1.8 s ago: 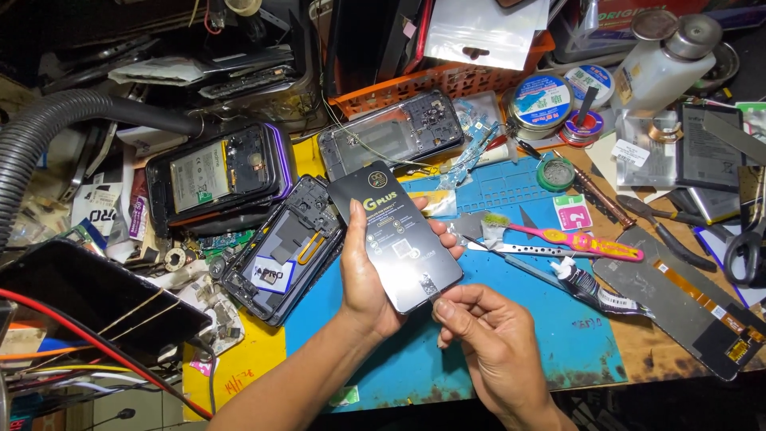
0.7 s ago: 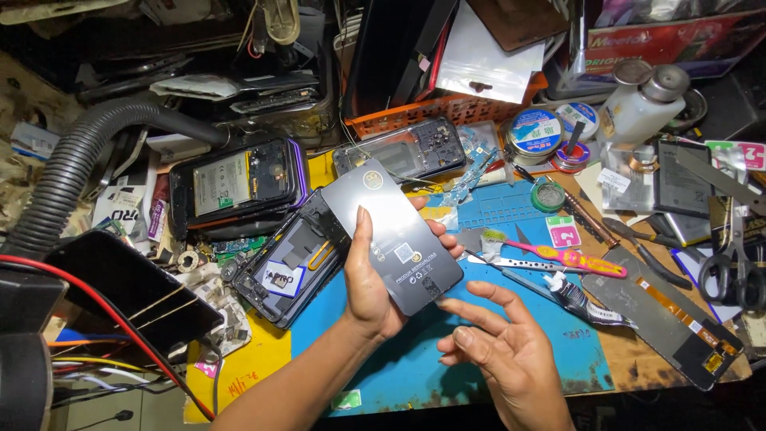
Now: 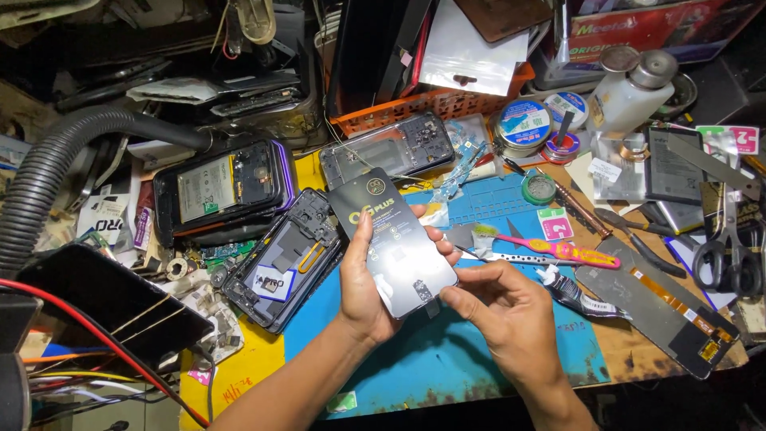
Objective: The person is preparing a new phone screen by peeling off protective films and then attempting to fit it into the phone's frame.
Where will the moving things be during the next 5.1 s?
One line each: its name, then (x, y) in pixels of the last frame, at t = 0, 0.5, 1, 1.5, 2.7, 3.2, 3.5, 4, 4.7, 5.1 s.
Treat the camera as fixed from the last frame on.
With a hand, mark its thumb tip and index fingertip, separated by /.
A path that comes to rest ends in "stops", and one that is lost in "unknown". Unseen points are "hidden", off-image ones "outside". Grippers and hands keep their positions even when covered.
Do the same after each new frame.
phone with black OG Plus screen: (394, 242) (398, 244) (402, 247) (404, 247) (394, 255) (397, 254) (402, 254) (410, 257) (419, 255) (417, 254)
left hand: (365, 211)/(424, 209) (372, 211)/(430, 213) (376, 211)/(435, 218) (379, 211)/(436, 214) (369, 222)/(411, 223) (372, 223)/(416, 225) (369, 222)/(424, 227) (366, 221)/(441, 234) (371, 214)/(462, 231) (365, 212)/(468, 222)
right hand: (446, 294)/(455, 276) (444, 303)/(447, 287) (440, 307)/(435, 301) (437, 302)/(436, 297) (401, 336)/(414, 324) (403, 334)/(415, 313) (400, 340)/(413, 315) (394, 347)/(412, 315) (391, 345)/(411, 310) (394, 368)/(417, 331)

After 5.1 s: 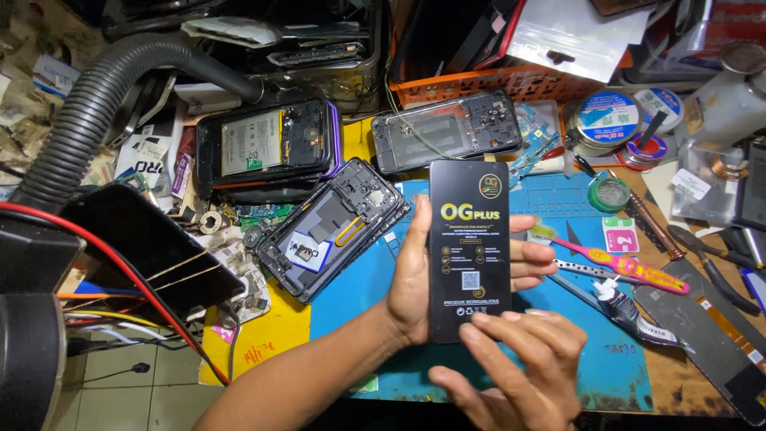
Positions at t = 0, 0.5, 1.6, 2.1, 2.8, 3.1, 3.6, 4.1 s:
phone with black OG Plus screen: (470, 250) (478, 255) (480, 262) (480, 267) (490, 280) (493, 275) (493, 278) (513, 271)
left hand: (418, 196)/(535, 224) (414, 198)/(531, 222) (493, 245)/(509, 234) (487, 255)/(494, 244) (503, 270)/(509, 256) (507, 264)/(510, 257) (461, 222)/(497, 244) (493, 238)/(527, 248)
right hand: (434, 369)/(465, 335) (523, 326)/(509, 306) (528, 339)/(516, 317) (530, 341)/(521, 325) (540, 316)/(530, 303) (543, 300)/(534, 299) (542, 283)/(532, 260) (494, 311)/(537, 239)

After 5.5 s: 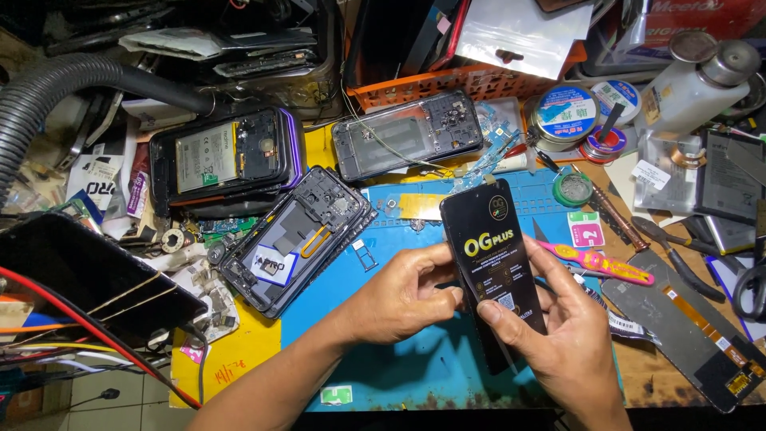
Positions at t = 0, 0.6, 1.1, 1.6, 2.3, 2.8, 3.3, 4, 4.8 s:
phone with black OG Plus screen: (494, 273) (449, 250) (434, 245) (390, 260) (388, 274) (385, 273) (387, 274) (394, 275) (397, 274)
left hand: (473, 294)/(497, 261) (438, 230)/(451, 218) (422, 220)/(435, 205) (363, 202)/(434, 214) (345, 220)/(445, 221) (351, 219)/(441, 224) (353, 220)/(442, 225) (368, 223)/(448, 228) (374, 223)/(448, 226)
right hand: (488, 309)/(520, 238) (486, 297)/(494, 232) (456, 354)/(455, 319) (407, 358)/(417, 339) (417, 366)/(445, 358) (402, 365)/(437, 375) (408, 356)/(439, 371) (416, 347)/(439, 386) (416, 349)/(435, 378)

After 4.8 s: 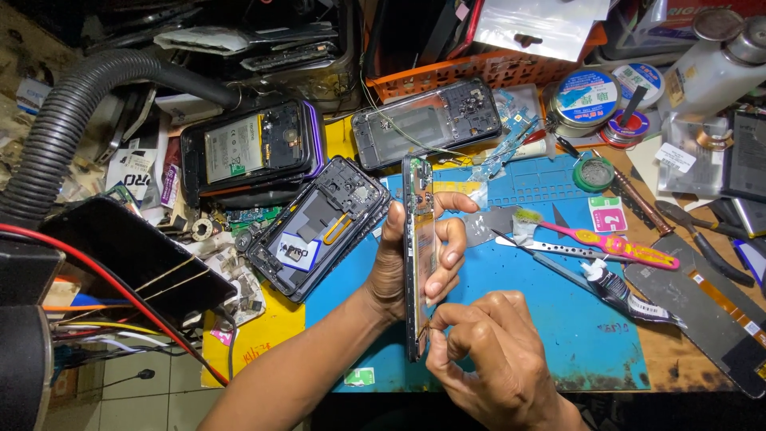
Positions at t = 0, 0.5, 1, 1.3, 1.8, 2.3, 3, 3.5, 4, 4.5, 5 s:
phone with black OG Plus screen: (419, 255) (409, 246) (431, 236) (433, 228) (425, 233) (429, 238) (434, 243) (457, 246) (476, 261) (470, 260) (466, 252)
left hand: (397, 205)/(468, 209) (381, 188)/(459, 198) (406, 190)/(441, 194) (424, 194)/(427, 184) (417, 211)/(404, 177) (429, 216)/(411, 184) (437, 222)/(419, 186) (462, 214)/(461, 191) (494, 242)/(490, 205) (488, 237)/(485, 205) (486, 236)/(474, 198)
right hand: (439, 326)/(458, 352) (440, 342)/(466, 373) (451, 342)/(494, 290) (464, 322)/(467, 329) (466, 322)/(458, 328) (469, 326)/(458, 328) (480, 334)/(465, 336) (536, 324)/(538, 340) (507, 293)/(537, 313) (525, 312)/(554, 331) (493, 302)/(530, 323)

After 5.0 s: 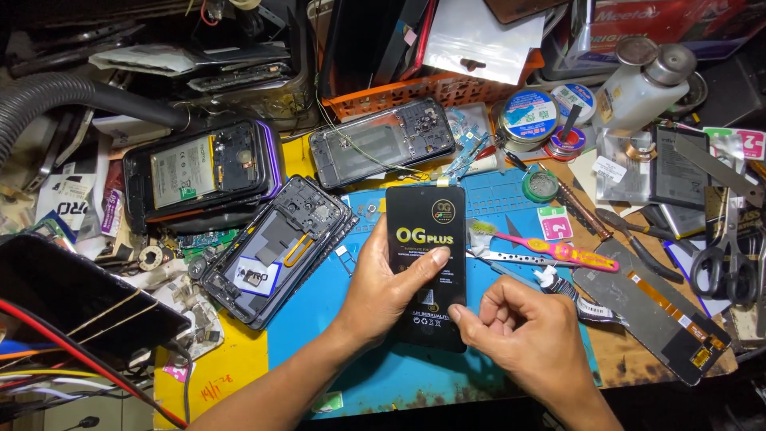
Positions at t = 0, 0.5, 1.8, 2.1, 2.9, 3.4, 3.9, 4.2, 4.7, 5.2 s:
left hand: (444, 251)/(431, 213) (449, 252)/(438, 215) (437, 240)/(419, 205) (439, 243)/(423, 205) (440, 252)/(462, 237) (447, 258)/(462, 236) (452, 260)/(462, 241) (449, 259)/(462, 237) stops
right hand: (455, 314)/(491, 332) (452, 326)/(474, 314) (451, 295)/(468, 306) (440, 306)/(462, 281) (459, 300)/(453, 288) (473, 307)/(463, 288) (471, 303)/(466, 291) (471, 303)/(464, 284) (473, 301)/(466, 285) (477, 297)/(469, 280)

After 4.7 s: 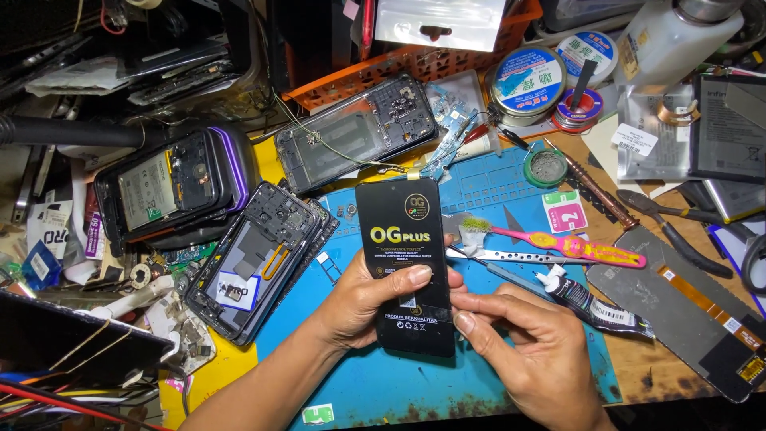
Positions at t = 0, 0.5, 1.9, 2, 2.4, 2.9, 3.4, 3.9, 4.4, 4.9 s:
phone with black OG Plus screen: (406, 267) (405, 264) (445, 299) (442, 300) (441, 307) (466, 321) (467, 324) (465, 320) (443, 336) (435, 322)
left hand: (426, 274)/(448, 241) (426, 272)/(448, 238) (459, 284)/(489, 277) (457, 286)/(488, 280) (458, 298)/(489, 292) (481, 318)/(490, 319) (479, 320)/(491, 328) (480, 318)/(490, 327) (419, 266)/(482, 261) (410, 250)/(483, 278)

